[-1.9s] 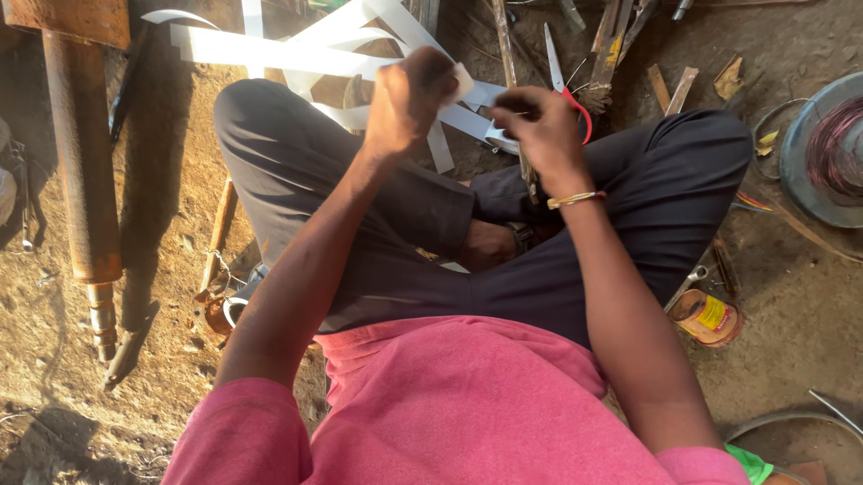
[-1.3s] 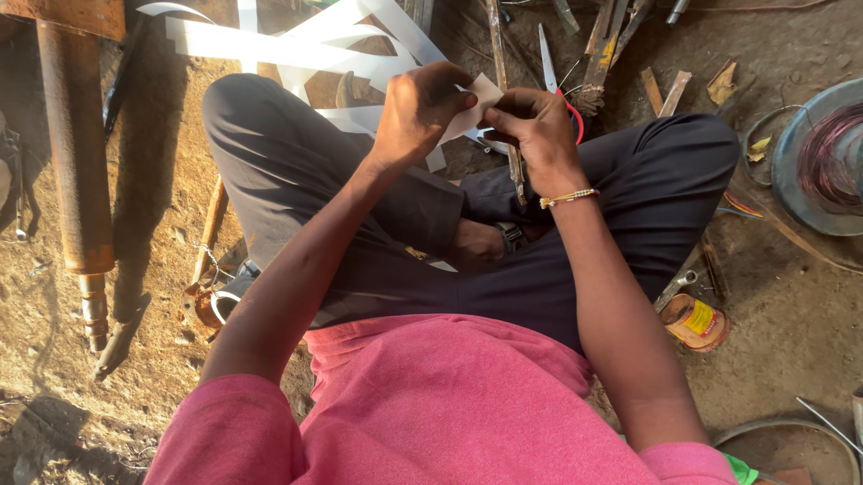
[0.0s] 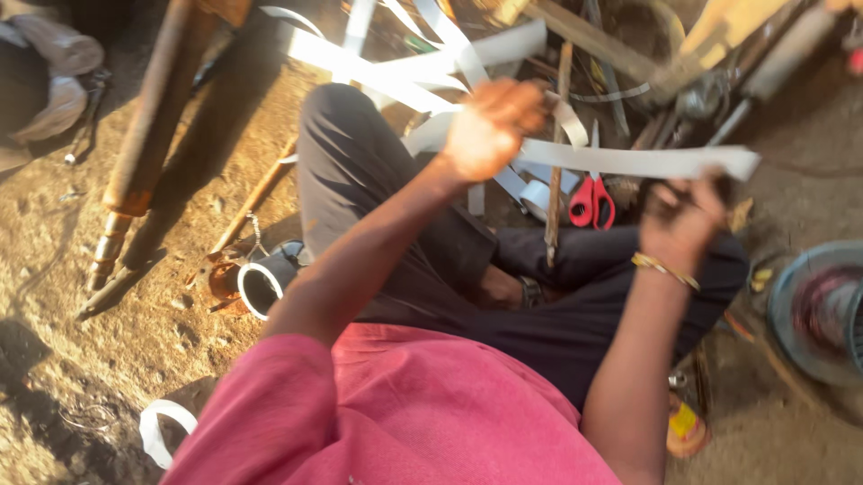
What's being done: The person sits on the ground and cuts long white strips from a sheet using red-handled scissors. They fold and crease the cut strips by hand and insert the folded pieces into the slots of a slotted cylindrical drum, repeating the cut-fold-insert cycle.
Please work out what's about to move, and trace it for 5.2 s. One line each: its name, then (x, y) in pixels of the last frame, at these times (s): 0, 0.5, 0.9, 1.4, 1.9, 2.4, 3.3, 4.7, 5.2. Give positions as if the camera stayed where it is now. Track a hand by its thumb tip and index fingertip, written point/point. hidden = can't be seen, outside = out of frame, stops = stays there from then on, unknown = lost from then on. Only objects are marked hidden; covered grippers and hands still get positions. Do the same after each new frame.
long white insulation strip: (593, 160) (626, 133) (650, 258) (561, 252) (593, 289) (587, 265) (576, 221) (578, 338) (554, 366)
left hand: (533, 124)/(542, 111) (550, 152)/(585, 102) (630, 159)/(617, 148) (592, 178)/(592, 175) (606, 172)/(620, 173) (627, 222)/(623, 217) (578, 224)/(587, 197) (636, 192)/(650, 186) (624, 184)/(628, 187)
right hand: (708, 168)/(713, 166) (790, 181)/(801, 174) (763, 219)/(739, 225) (607, 192)/(609, 184) (630, 259)/(646, 244) (669, 268)/(649, 249) (576, 238)/(619, 202) (653, 222)/(670, 222) (629, 221)/(640, 227)

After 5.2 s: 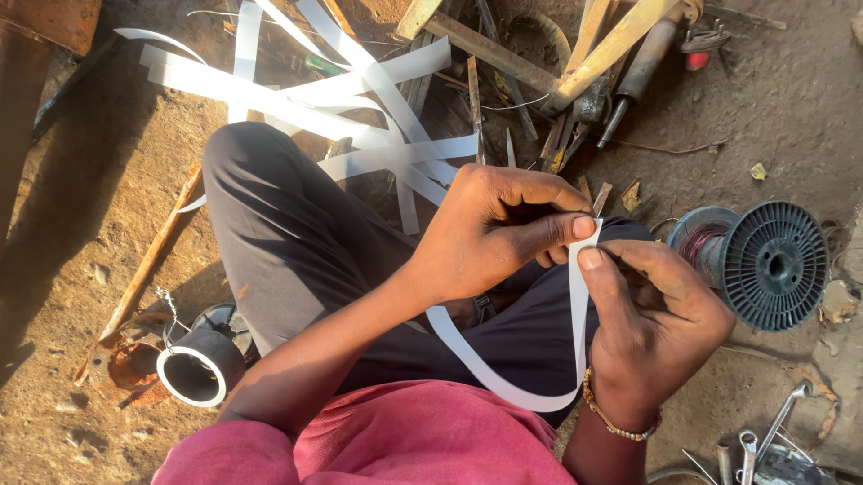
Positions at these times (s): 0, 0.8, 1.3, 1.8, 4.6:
long white insulation strip: (556, 400) (537, 361) (586, 262) (621, 141) (625, 121)
left hand: (589, 223)/(588, 221) (550, 174)/(540, 192) (541, 162)/(541, 185) (559, 187)/(555, 211) (578, 182)/(596, 181)
right hand: (591, 248)/(599, 252) (557, 198)/(563, 197) (608, 118)/(615, 119) outside outside

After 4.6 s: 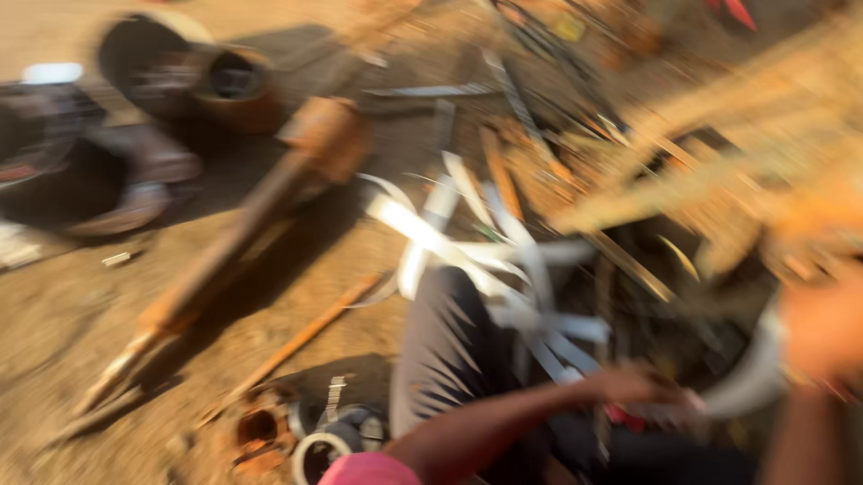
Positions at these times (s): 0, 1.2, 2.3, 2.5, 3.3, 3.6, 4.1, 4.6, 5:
long white insulation strip: (758, 370) (728, 398) (712, 388) (769, 307) (767, 312) (782, 306) (778, 295) (778, 285) (775, 283)
left hand: (702, 407)/(715, 409) (678, 400)/(664, 402) (656, 392)/(651, 400) (666, 391)/(653, 405) (660, 386)/(649, 403) (658, 383)/(647, 405) (653, 381)/(643, 402) stops
right hand: (794, 271)/(817, 274) (790, 300)/(801, 303) (767, 292)/(785, 305) (759, 319)/(783, 329) (763, 320)/(780, 331) (771, 318)/(774, 330) (756, 303)/(774, 319) (760, 301)/(765, 308) (755, 293)/(769, 307)

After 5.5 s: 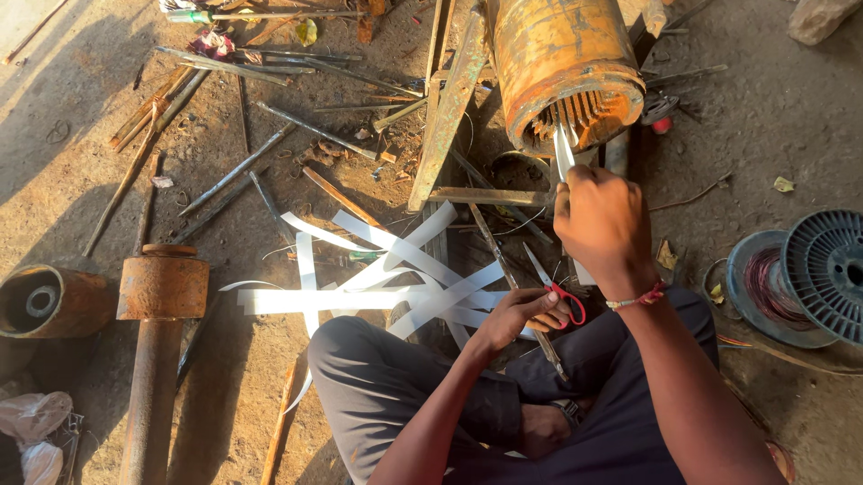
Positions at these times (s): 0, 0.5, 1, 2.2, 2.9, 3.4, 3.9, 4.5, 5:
long white insulation strip: (565, 159) (557, 132) (565, 152) (569, 145) (570, 143) (568, 136) (569, 135) (568, 143) (575, 144)
right hand: (567, 185)/(575, 192) (560, 157)/(566, 154) (568, 175)/(575, 180) (576, 167)/(581, 163) (583, 166)/(581, 168) (583, 161)/(578, 152) (570, 153)/(582, 152) (578, 156)/(578, 161) (572, 141)/(582, 149)

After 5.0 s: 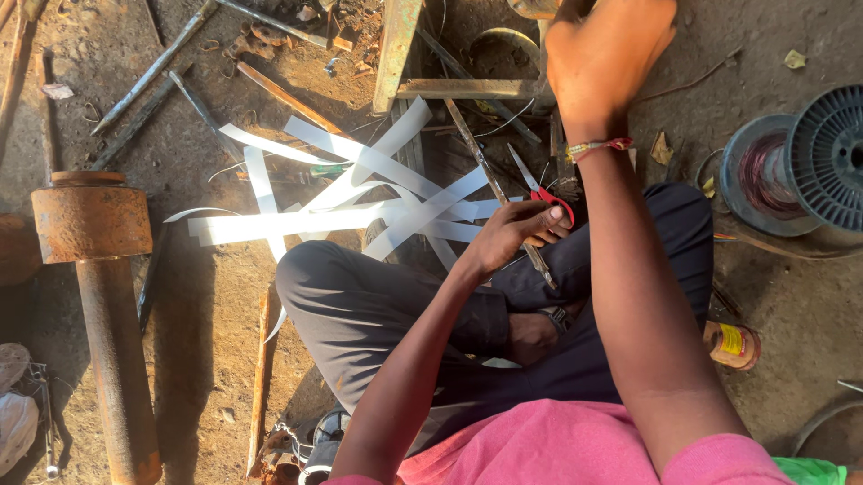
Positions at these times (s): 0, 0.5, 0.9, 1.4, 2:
long white insulation strip: (580, 4) (573, 11) (571, 19) hidden hidden
right hand: outside/(589, 10) (574, 25)/(583, 14) (571, 30)/(582, 25) (571, 27)/(582, 28) (571, 18)/(584, 32)

